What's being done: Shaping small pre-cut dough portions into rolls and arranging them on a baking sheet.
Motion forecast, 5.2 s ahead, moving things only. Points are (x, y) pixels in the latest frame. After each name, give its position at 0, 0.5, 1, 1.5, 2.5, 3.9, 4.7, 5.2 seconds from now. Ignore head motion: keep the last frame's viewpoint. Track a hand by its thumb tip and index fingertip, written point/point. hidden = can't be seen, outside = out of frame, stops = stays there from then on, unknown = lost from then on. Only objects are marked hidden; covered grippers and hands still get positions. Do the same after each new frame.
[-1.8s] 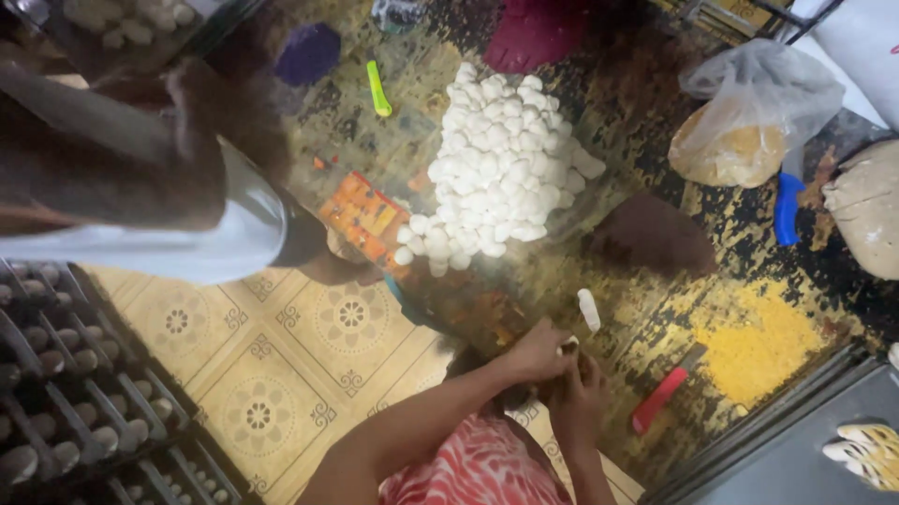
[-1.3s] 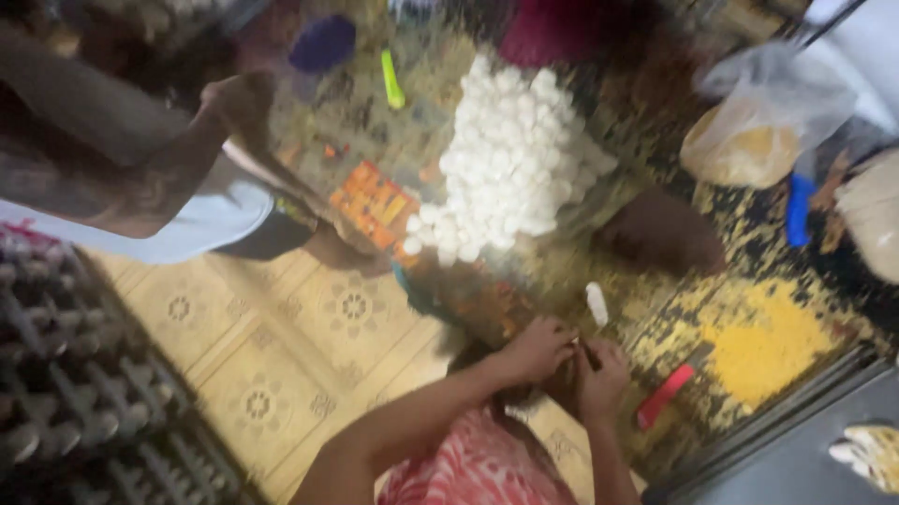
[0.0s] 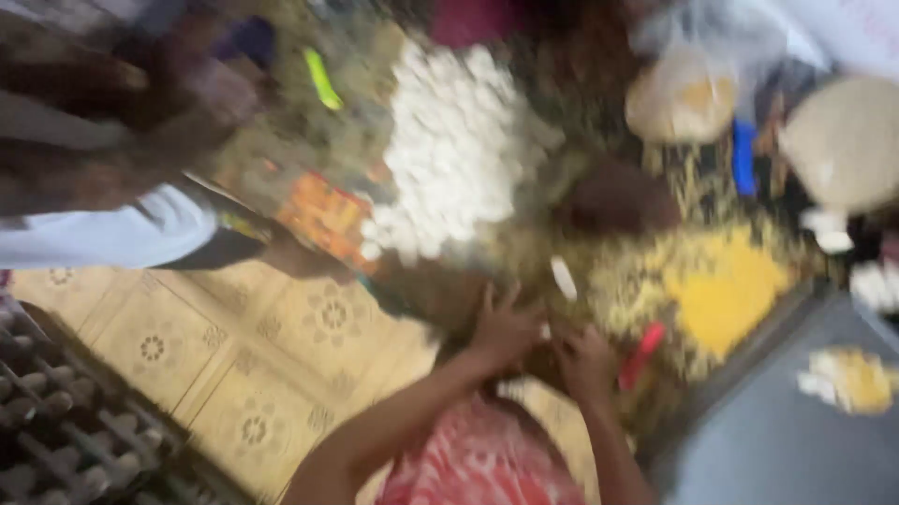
small white dough piece: (545, 332) (544, 329) (590, 284) (583, 288) stops
small white dough piece: hidden hidden hidden (481, 262) (546, 317) (541, 320) (553, 301) (561, 289)
left hand: (542, 331)/(544, 315) (543, 331)/(549, 315) (409, 230)/(410, 214) (518, 260)/(508, 242) (554, 316)/(550, 303) (543, 325)/(545, 307) (536, 331)/(545, 319) (447, 222)/(438, 210)
right hand: (553, 341)/(556, 330) (550, 337)/(560, 322) (598, 286)/(605, 283) (666, 220)/(677, 217) (537, 350)/(547, 319) (545, 333)/(550, 323) (540, 339)/(544, 324) (569, 295)/(577, 292)

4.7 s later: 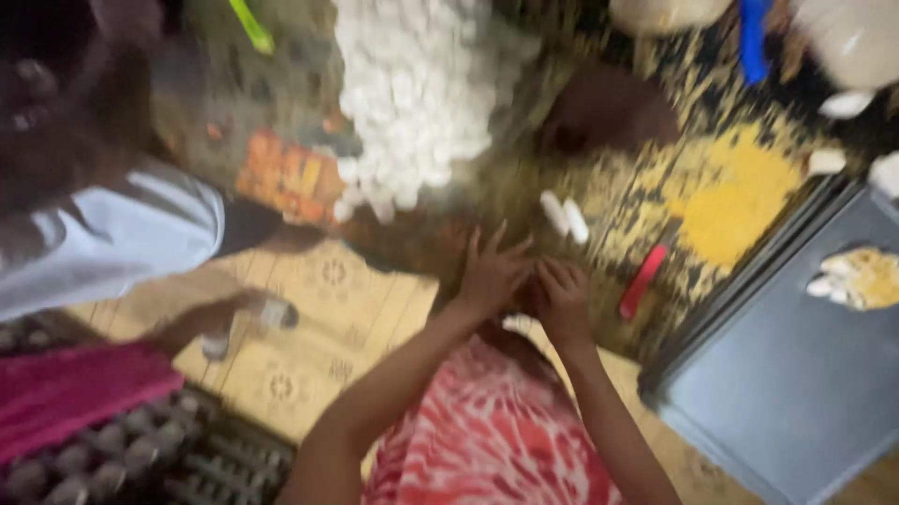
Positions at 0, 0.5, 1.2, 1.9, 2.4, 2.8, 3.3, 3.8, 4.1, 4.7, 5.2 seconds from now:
small white dough piece: hidden hidden (493, 244) (530, 259) (530, 262) (530, 266) (527, 269) (529, 271) (528, 272) (573, 242) (576, 251)
left hand: (530, 271)/(538, 258) (420, 168)/(408, 156) (500, 238)/(504, 222) (531, 271)/(528, 274) (522, 283)/(525, 249) (520, 277)/(526, 257) (520, 276)/(518, 264) (527, 291)/(527, 262) (533, 282)/(538, 261) (557, 254)/(568, 239) (430, 173)/(430, 166)
right hand: (535, 279)/(537, 263) (561, 231)/(570, 226) (674, 127)/(681, 134) (527, 299)/(536, 260) (535, 279)/(538, 267) (530, 277)/(531, 259) (533, 283)/(547, 275) (532, 287)/(534, 268) (539, 287)/(543, 270) (585, 253)/(592, 247) (631, 190)/(630, 192)

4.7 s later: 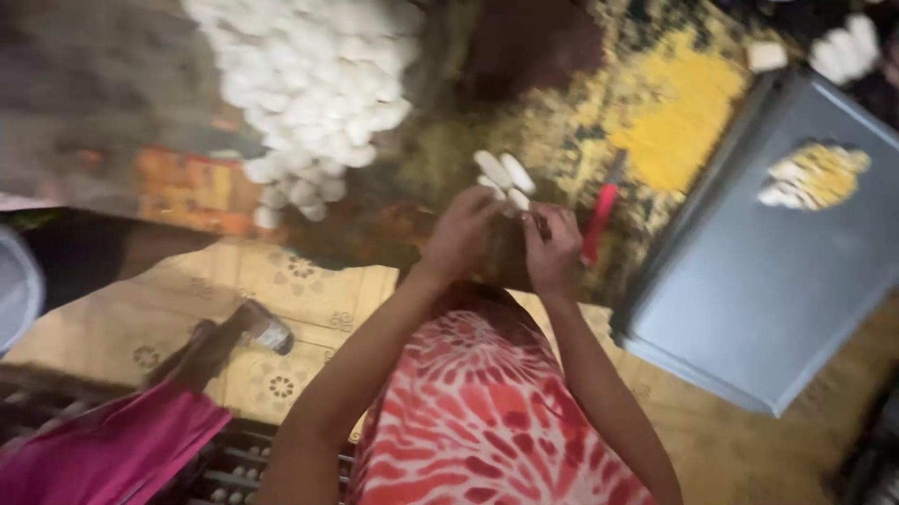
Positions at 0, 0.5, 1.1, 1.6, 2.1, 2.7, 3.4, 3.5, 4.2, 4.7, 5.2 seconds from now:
small white dough piece: hidden hidden (384, 186) (420, 228) (488, 231) (488, 238) (483, 243) (484, 249) (487, 245) (490, 235) (499, 227)
left hand: (501, 219)/(508, 202) (345, 163)/(342, 156) (379, 194)/(368, 168) (416, 242)/(416, 230) (473, 242)/(481, 230) (477, 261)/(482, 229) (475, 262)/(472, 241) (477, 273)/(477, 249) (482, 262)/(477, 244) (455, 269)/(448, 238) (424, 195)/(422, 188)
right hand: (525, 214)/(531, 207) (559, 137)/(559, 139) (584, 65)/(595, 65) (403, 229)/(401, 223) (489, 271)/(485, 245) (487, 254)/(490, 243) (483, 261)/(483, 245) (486, 260)/(485, 249) (489, 257)/(489, 244) (500, 251)/(505, 245) (551, 162)/(553, 161)

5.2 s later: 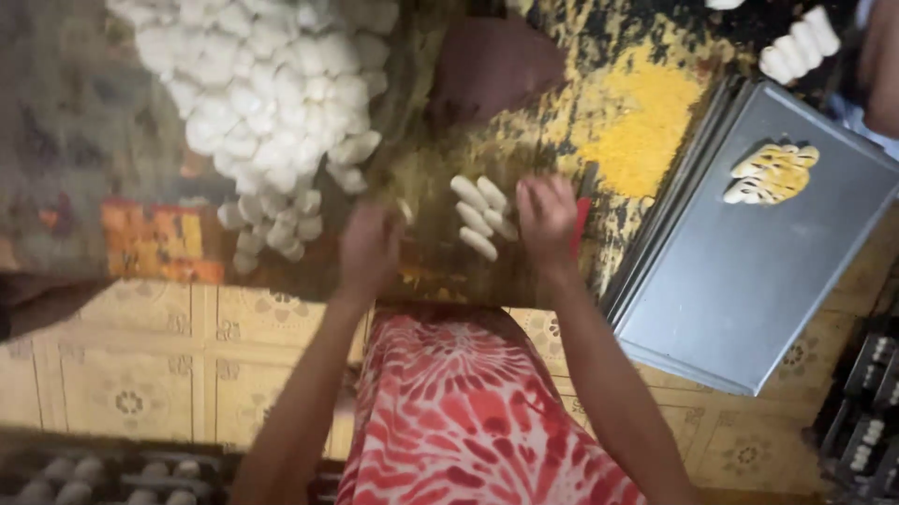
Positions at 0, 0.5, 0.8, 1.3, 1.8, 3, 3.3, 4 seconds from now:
small white dough piece: (403, 212) (400, 231) (409, 260) (389, 272) (397, 276) (398, 282) (405, 283) (467, 286)
left hand: (400, 226)/(397, 219) (403, 243)/(394, 225) (413, 264)/(408, 248) (395, 273)/(393, 259) (393, 286)/(393, 265) (399, 290)/(390, 273) (405, 291)/(398, 276) (424, 294)/(421, 271)
right hand: (522, 185)/(523, 184) (505, 109)/(517, 105) (454, 236)/(453, 225) (404, 300)/(394, 284) (404, 283)/(403, 277) (416, 283)/(405, 271) (421, 284)/(412, 272) (480, 294)/(483, 289)

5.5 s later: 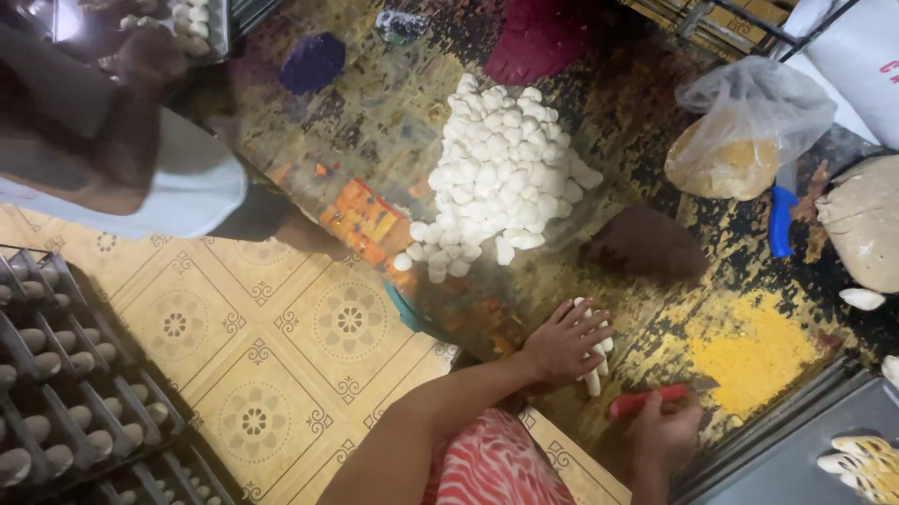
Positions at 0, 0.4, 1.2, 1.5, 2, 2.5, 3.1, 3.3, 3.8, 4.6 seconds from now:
red-handled knife: (655, 401) (679, 397) (610, 400) (605, 392) (598, 397) (590, 398) (589, 392) (579, 392) (574, 389) hidden
left hand: (602, 357)/(613, 328) (598, 353)/(610, 329) (600, 351)/(613, 331) (602, 353)/(621, 329) (601, 359)/(616, 338) (597, 346)/(612, 328) (595, 335)/(605, 317) (589, 346)/(602, 327) (580, 340)/(594, 318) (573, 338)/(585, 320)
right hand: (657, 392)/(683, 393) (660, 405)/(673, 404) (607, 398)/(615, 395) (602, 372)/(622, 347) (582, 402)/(594, 371) (586, 379)/(600, 347) (585, 381)/(597, 348) (576, 393)/(590, 360) (570, 370)/(584, 338) (554, 390)/(567, 358)

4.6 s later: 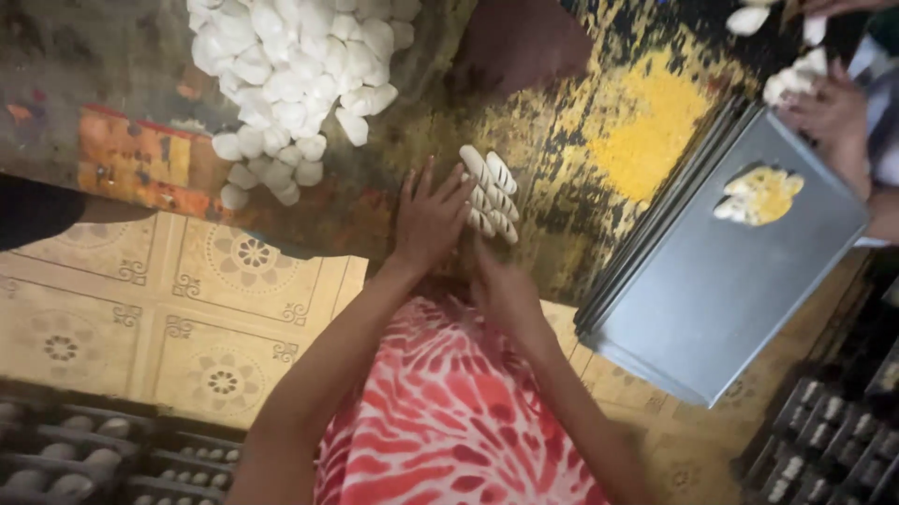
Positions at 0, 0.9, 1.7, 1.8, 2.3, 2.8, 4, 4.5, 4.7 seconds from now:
red-handled knife: hidden (537, 238) (561, 231) (564, 230) (581, 225) stops
cluster of white dough rolls: (489, 194) (485, 192) (534, 216) (548, 210) (678, 115) (664, 122) (773, 192) (757, 196) (757, 196)
left hand: (470, 206)/(476, 179) (462, 203)/(465, 175) (526, 236)/(550, 177) (551, 210)/(549, 165) (705, 140)/(725, 111) (690, 136)/(709, 127) (799, 239)/(828, 219) (440, 102)/(446, 82) (336, 91)/(330, 78)
right hand: (469, 271)/(470, 231) (534, 238)/(540, 220) (515, 256)/(553, 224) (529, 238)/(571, 216) (606, 292)/(637, 283) (622, 258)/(644, 239) (765, 285)/(781, 276) (564, 223)/(587, 203) (570, 202)/(601, 188)

